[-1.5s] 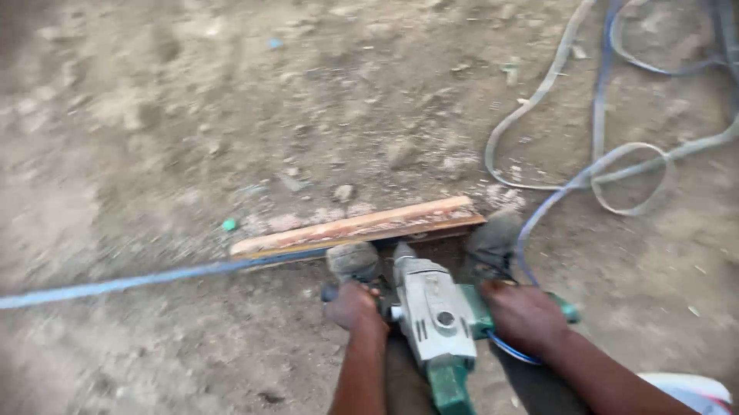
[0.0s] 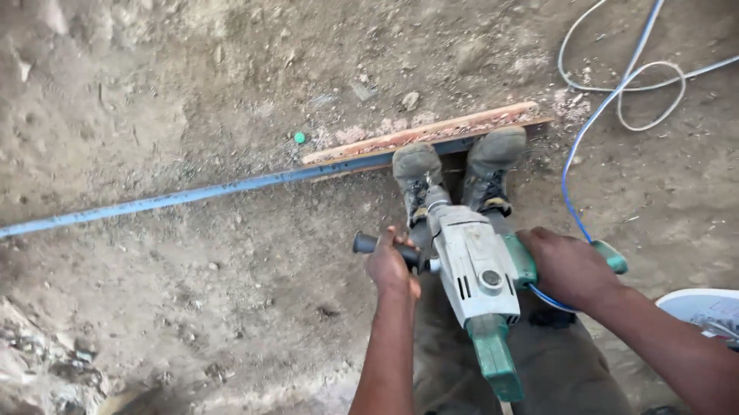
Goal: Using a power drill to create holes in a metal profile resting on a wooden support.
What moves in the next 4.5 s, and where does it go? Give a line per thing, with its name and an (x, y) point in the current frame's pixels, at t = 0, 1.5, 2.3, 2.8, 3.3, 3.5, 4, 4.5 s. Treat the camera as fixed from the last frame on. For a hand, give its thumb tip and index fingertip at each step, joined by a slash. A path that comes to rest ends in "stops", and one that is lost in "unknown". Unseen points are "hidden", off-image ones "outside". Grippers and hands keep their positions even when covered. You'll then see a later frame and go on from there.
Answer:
grey and green power drill: (478, 272) (428, 226) (418, 232) (413, 235) (407, 235) (415, 233) (424, 220) (429, 215)
left hand: (394, 227)/(392, 232) (365, 183)/(369, 190) (359, 184)/(354, 188) (359, 190)/(362, 195) (357, 192)/(362, 198) (357, 186)/(358, 197) (355, 183)/(359, 194) (356, 192)/(359, 202)
right hand: (532, 276)/(528, 250) (482, 236)/(476, 221) (467, 247)/(461, 225) (462, 245)/(457, 220) (462, 248)/(454, 222) (467, 240)/(458, 217) (476, 221)/(469, 201) (476, 203)/(476, 194)

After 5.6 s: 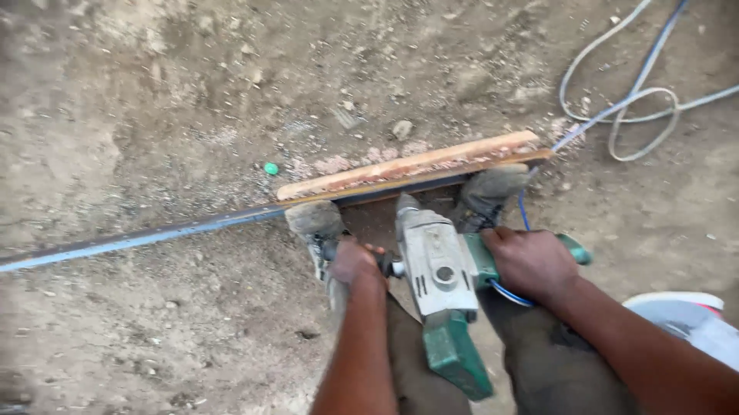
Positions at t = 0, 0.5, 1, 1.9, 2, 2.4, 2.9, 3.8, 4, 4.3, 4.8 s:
grey and green power drill: (438, 266) (465, 267) (449, 289) (430, 291) (432, 290) (434, 289) (425, 287) (430, 280) (422, 278) (431, 274) (434, 267)
left hand: (363, 245)/(379, 250) (379, 248)/(382, 253) (372, 251)/(379, 259) (353, 252)/(363, 262) (354, 254)/(362, 260) (354, 252)/(360, 258) (349, 254)/(354, 259) (344, 246)/(349, 251) (348, 250)/(350, 249) (351, 249)/(353, 249) (354, 241)/(368, 242)
right hand: (505, 265)/(505, 252) (515, 255)/(509, 243) (517, 295)/(509, 274) (496, 297)/(472, 260) (495, 298)/(472, 261) (496, 295)/(473, 262) (489, 276)/(476, 254) (487, 270)/(481, 256) (491, 267)/(483, 255) (489, 262)/(484, 254) (493, 253)/(486, 246)

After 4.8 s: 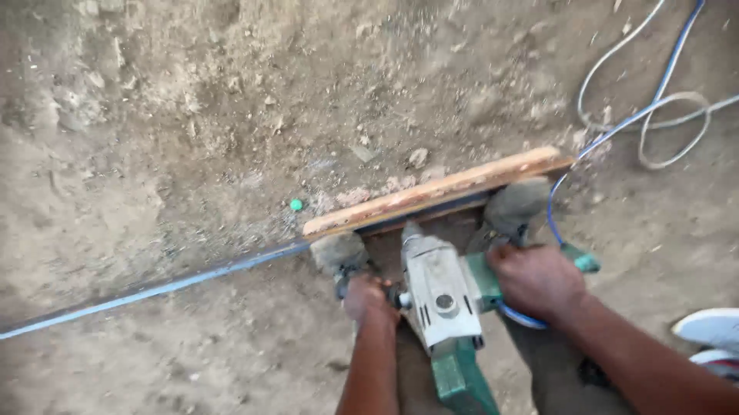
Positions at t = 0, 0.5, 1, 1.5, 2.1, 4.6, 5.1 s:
grey and green power drill: (441, 294) (439, 294) (476, 357) (464, 362) (420, 389) (331, 116) (318, 122)
left hand: (360, 271)/(374, 272) (380, 285)/(385, 289) (388, 334)/(389, 343) (382, 336)/(378, 342) (345, 356)/(339, 358) (238, 120)/(254, 117) (347, 266)/(352, 268)
right hand: (499, 278)/(491, 271) (504, 262)/(497, 259) (555, 345)/(538, 332) (536, 366)/(515, 337) (480, 390)/(464, 357) (389, 93)/(412, 84) (460, 198)/(465, 176)

